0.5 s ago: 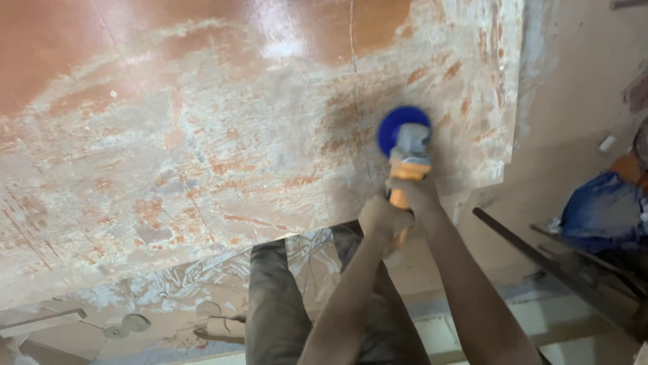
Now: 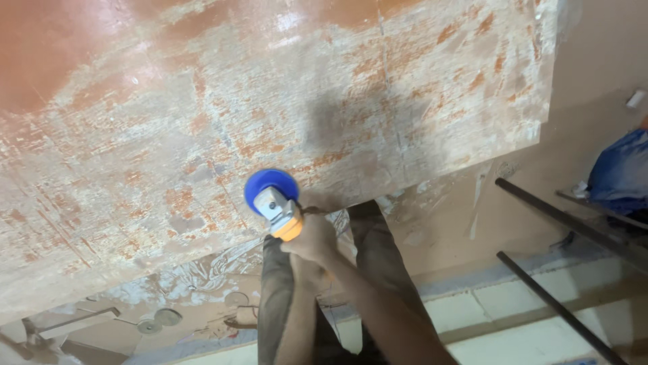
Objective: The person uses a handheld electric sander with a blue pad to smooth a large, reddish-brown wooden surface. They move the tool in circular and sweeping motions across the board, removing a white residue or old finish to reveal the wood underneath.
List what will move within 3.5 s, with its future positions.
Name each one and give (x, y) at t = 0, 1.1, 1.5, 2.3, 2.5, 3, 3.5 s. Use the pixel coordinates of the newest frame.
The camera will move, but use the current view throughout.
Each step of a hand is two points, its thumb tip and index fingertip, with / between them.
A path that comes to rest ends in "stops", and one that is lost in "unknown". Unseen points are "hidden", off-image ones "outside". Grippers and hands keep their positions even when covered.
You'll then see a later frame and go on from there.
orange electric sander with blue pad: (283, 219) (410, 131) (301, 162) (435, 80) (425, 72) (412, 60) (392, 82)
black power cord: hidden hidden hidden (432, 188) (403, 214) (315, 255) (228, 287)
left hand: (328, 231)/(318, 233) (413, 185)/(388, 161) (346, 191)/(320, 182) (438, 198)/(434, 187) (405, 246)/(394, 246) (268, 306)/(262, 308) (144, 361)/(140, 359)
right hand: (290, 240)/(302, 221) (375, 160)/(393, 152) (301, 197)/(316, 178) (418, 99)/(425, 93) (410, 93)/(415, 86) (394, 80)/(399, 73) (372, 101)/(379, 93)

